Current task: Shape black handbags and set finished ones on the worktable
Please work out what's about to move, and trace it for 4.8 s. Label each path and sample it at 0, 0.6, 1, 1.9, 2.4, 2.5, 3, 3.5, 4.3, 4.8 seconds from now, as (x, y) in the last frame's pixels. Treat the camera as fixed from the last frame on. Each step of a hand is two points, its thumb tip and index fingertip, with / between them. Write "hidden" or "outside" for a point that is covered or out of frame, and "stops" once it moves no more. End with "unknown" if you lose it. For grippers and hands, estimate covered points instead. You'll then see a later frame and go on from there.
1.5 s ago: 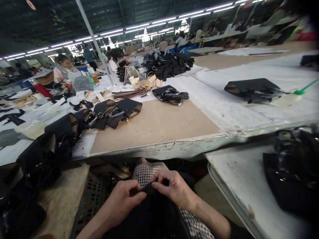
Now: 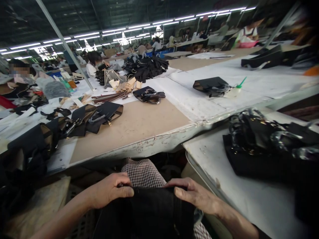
black handbag with plastic-wrapped handle: (148, 214) (154, 216) (157, 217) (161, 216) (160, 221) (161, 221) (160, 215) (148, 218) (149, 219) (157, 225)
left hand: (136, 195)/(134, 196) (138, 196)/(138, 198) (147, 192)/(138, 201) (149, 190)/(135, 198) (149, 191)/(138, 202) (148, 193)/(138, 204) (140, 190)/(137, 200) (133, 190)/(129, 199) (124, 212)/(113, 227) (132, 219)/(135, 215)
right hand: (176, 194)/(166, 195) (174, 204)/(174, 206) (175, 202)/(178, 209) (181, 194)/(176, 203) (153, 196)/(160, 201) (156, 197)/(162, 202) (186, 195)/(181, 205) (139, 190)/(141, 191) (129, 204)/(126, 200) (140, 209)/(136, 203)

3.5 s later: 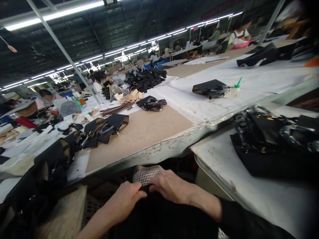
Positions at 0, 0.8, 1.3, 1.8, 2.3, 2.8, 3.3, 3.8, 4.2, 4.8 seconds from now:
black handbag with plastic-wrapped handle: (162, 216) (163, 217) (171, 222) (170, 212) (161, 226) (158, 235) (152, 175) (152, 226) (154, 229) (154, 229)
left hand: (145, 191)/(143, 200) (139, 211)/(131, 225) (147, 215)/(150, 214) (149, 198)/(148, 209) (138, 213)/(140, 231) (103, 236)/(110, 226) (92, 204)/(93, 191) (127, 235)/(133, 224) (133, 226)/(133, 237) (135, 226)/(136, 226)
right hand: (151, 190)/(153, 192) (143, 203)/(140, 201) (154, 207)/(149, 203) (157, 200)/(155, 196) (154, 205)/(162, 204) (153, 205)/(157, 205) (168, 162)/(162, 159) (169, 205)/(162, 196) (170, 211)/(162, 202) (171, 211)/(164, 203)

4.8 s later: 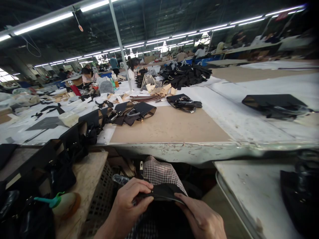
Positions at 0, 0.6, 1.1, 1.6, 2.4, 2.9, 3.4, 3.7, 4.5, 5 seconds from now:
black handbag with plastic-wrapped handle: (164, 209) (165, 205) (178, 184) (165, 202) (144, 190) (141, 186) (142, 188) (143, 187) (142, 196) (144, 196)
left hand: (151, 197)/(152, 197) (142, 182)/(146, 171) (150, 188)/(138, 170) (138, 213)/(135, 220) (131, 199)/(130, 182) (128, 182)/(128, 187) (131, 183)/(128, 186) (140, 169)/(137, 179) (137, 175)/(127, 187) (132, 187)/(134, 190)
right hand: (183, 205)/(176, 195) (183, 202)/(178, 193) (200, 178)/(195, 167) unknown

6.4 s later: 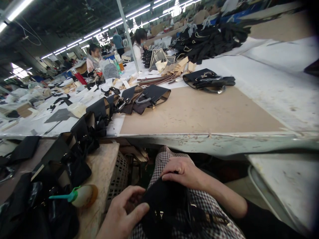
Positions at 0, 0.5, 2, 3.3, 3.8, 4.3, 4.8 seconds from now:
black handbag with plastic-wrapped handle: (164, 209) (169, 205) (196, 211) (193, 218) (214, 223) (223, 222) (222, 228)
left hand: (145, 200)/(145, 194) (159, 186)/(160, 178) (183, 187)/(186, 190) (185, 194)/(185, 194) (179, 192)/(180, 188) (189, 185)/(180, 187) (189, 186)/(178, 185)
right hand: (162, 179)/(162, 179) (159, 176)/(159, 175) (237, 213)/(216, 189) (201, 203)/(217, 212) (207, 199)/(215, 207) (200, 192)/(191, 184) (199, 190)/(205, 196)

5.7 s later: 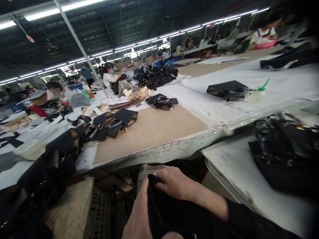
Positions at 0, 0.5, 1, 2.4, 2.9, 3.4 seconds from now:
black handbag with plastic-wrapped handle: (174, 212) (156, 210) (153, 211) (181, 227) (183, 223) (183, 227)
right hand: (157, 185)/(158, 185) (159, 186)/(147, 185) (148, 187)/(147, 190) (154, 217)/(160, 206) (175, 193)/(169, 197) (163, 209)/(157, 208)

